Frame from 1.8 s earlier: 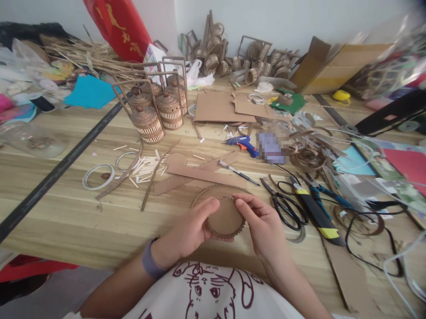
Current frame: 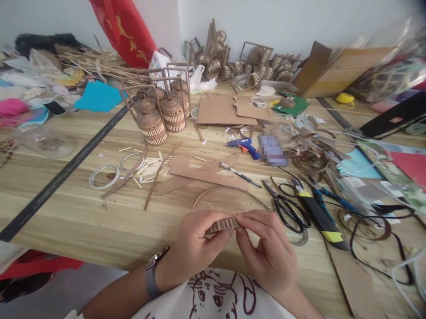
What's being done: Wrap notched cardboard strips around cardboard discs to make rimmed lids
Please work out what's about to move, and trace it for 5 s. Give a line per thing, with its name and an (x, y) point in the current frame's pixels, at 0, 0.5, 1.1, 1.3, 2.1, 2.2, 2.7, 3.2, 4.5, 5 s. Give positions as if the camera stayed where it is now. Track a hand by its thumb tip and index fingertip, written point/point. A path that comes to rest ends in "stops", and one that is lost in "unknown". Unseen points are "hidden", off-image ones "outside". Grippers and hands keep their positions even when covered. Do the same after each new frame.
round cardboard lid with notched rim: (222, 226) (221, 223) (218, 223) (220, 222) (218, 223) (219, 223) (228, 218) (223, 223) (221, 237) (232, 229)
left hand: (229, 226)/(239, 223) (229, 224)/(232, 225) (229, 224)/(230, 225) (228, 220)/(229, 221) (224, 217)/(222, 222) (224, 212)/(221, 217) (224, 210)/(222, 216) (218, 207)/(219, 203) (218, 216)/(223, 215) (245, 276)/(222, 190)
right hand: (241, 226)/(236, 221) (240, 226)/(236, 224) (237, 225)/(232, 227) (238, 223)/(232, 222) (234, 222)/(227, 219) (235, 220)/(229, 210) (241, 211)/(236, 206) (238, 217)/(232, 209) (235, 226)/(229, 220) (243, 209)/(238, 207)

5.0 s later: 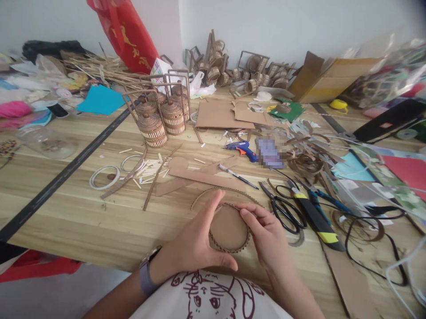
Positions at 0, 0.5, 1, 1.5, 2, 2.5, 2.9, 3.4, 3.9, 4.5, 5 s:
round cardboard lid with notched rim: (229, 228) (225, 227) (228, 227) (227, 232) (226, 231) (222, 240) (222, 233) (226, 230) stops
left hand: (240, 273)/(219, 190) (236, 261)/(216, 192) (240, 265)/(217, 193) (224, 222)/(224, 201) (225, 227)/(231, 215) (226, 228)/(226, 232) (222, 221)/(223, 222) (228, 229)/(221, 208) (235, 261)/(221, 193) (234, 263)/(224, 197) (236, 264)/(225, 200)
right hand: (240, 208)/(235, 207) (247, 224)/(235, 203) (236, 265)/(254, 197) (231, 284)/(257, 200) (237, 225)/(238, 204) (231, 230)/(224, 226) (230, 224)/(227, 210) (239, 218)/(239, 205) (232, 215)/(232, 202) (233, 213)/(229, 198) (237, 214)/(234, 210)

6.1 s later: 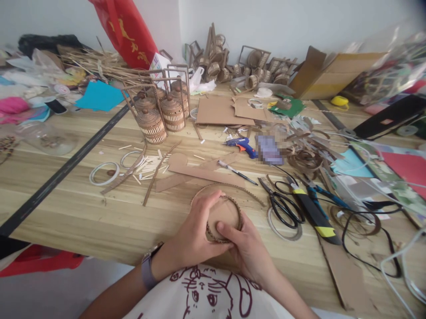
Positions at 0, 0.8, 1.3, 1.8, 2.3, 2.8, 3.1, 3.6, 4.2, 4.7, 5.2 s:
round cardboard lid with notched rim: (224, 218) (223, 215) (201, 157) (196, 146) stops
left hand: (226, 241)/(221, 193) (215, 230)/(217, 189) (203, 168)/(195, 146) (199, 154)/(198, 145) (204, 158)/(203, 151) (160, 154)/(157, 156) (193, 191)/(190, 193) (193, 189)/(192, 193) (201, 187)/(201, 191) stops
right hand: (217, 221)/(217, 201) (219, 214)/(218, 201) (235, 203)/(231, 196) (232, 205)/(226, 200) (230, 208)/(225, 204) (226, 211)/(221, 208) (223, 213)/(217, 211) (220, 217)/(214, 216) (250, 186)/(244, 179) stops

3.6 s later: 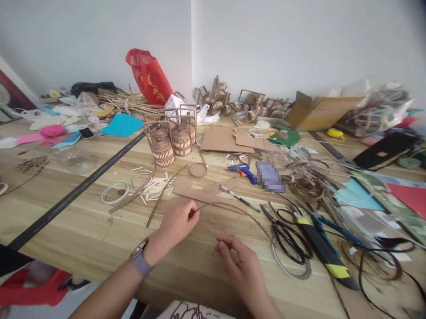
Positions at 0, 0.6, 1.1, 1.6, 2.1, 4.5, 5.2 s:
long thin curved cardboard strip: (232, 206) (227, 206) (229, 207) (226, 204) (225, 206) (222, 225) (215, 228)
left hand: (195, 212)/(194, 216) (203, 210)/(203, 214) (204, 209)/(203, 212) (205, 209)/(203, 212) (198, 205)/(203, 204) (204, 219)/(206, 208) (191, 221)/(194, 224)
right hand: (221, 243)/(215, 243) (250, 211)/(245, 204) (252, 212)/(246, 206) (249, 211)/(245, 208) (247, 218)/(241, 216) (236, 229)/(232, 222) (237, 232)/(233, 225)

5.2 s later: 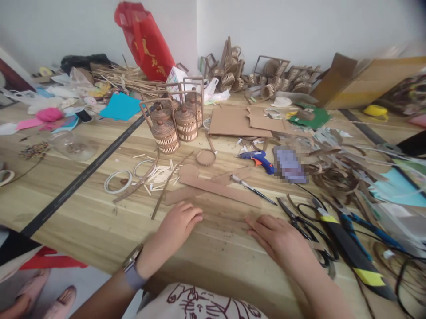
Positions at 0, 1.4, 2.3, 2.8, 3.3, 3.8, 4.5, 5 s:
long thin curved cardboard strip: (225, 222) (228, 229) (254, 235) (251, 233) (252, 236) (227, 232) (266, 224) (235, 231)
roll of white double-sided tape: (323, 264) (323, 264) (323, 264) (310, 256) (404, 276) (233, 222) (236, 219) (272, 239)
left hand: (199, 214)/(203, 216) (203, 193)/(203, 197) (213, 220)/(215, 214) (217, 233)/(216, 222) (213, 223)/(215, 226) (210, 220)/(212, 213) (218, 232)/(220, 239) (209, 216)/(216, 213)
right hand: (250, 228)/(245, 219) (245, 227)/(241, 226) (398, 287)/(389, 288) (301, 259)/(301, 265) (420, 286)/(403, 294) (241, 226)/(242, 232) (230, 231)/(228, 230) (279, 221)/(280, 224)

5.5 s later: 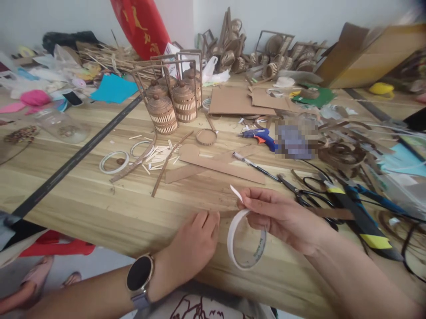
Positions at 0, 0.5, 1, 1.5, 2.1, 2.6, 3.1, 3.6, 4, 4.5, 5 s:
long thin curved cardboard strip: (319, 213) (324, 240) (307, 234) (300, 227) (297, 226) (293, 226) (294, 227) (295, 227) (297, 228) (293, 226) (298, 228)
roll of white double-sided tape: (247, 240) (250, 241) (240, 245) (241, 244) (242, 246) (241, 247) stops
left hand: (210, 228)/(218, 219) (207, 247)/(214, 232) (206, 254)/(214, 234) (208, 257)/(213, 234) (208, 254)/(212, 235) (205, 249)/(209, 236) (206, 253)/(209, 237) (208, 254)/(210, 237) (208, 253)/(210, 238) (203, 241)/(203, 230) (203, 224)/(210, 225)
right hand: (240, 202)/(244, 208) (231, 217)/(240, 225) (219, 216)/(223, 224) (217, 215)/(220, 222) stops

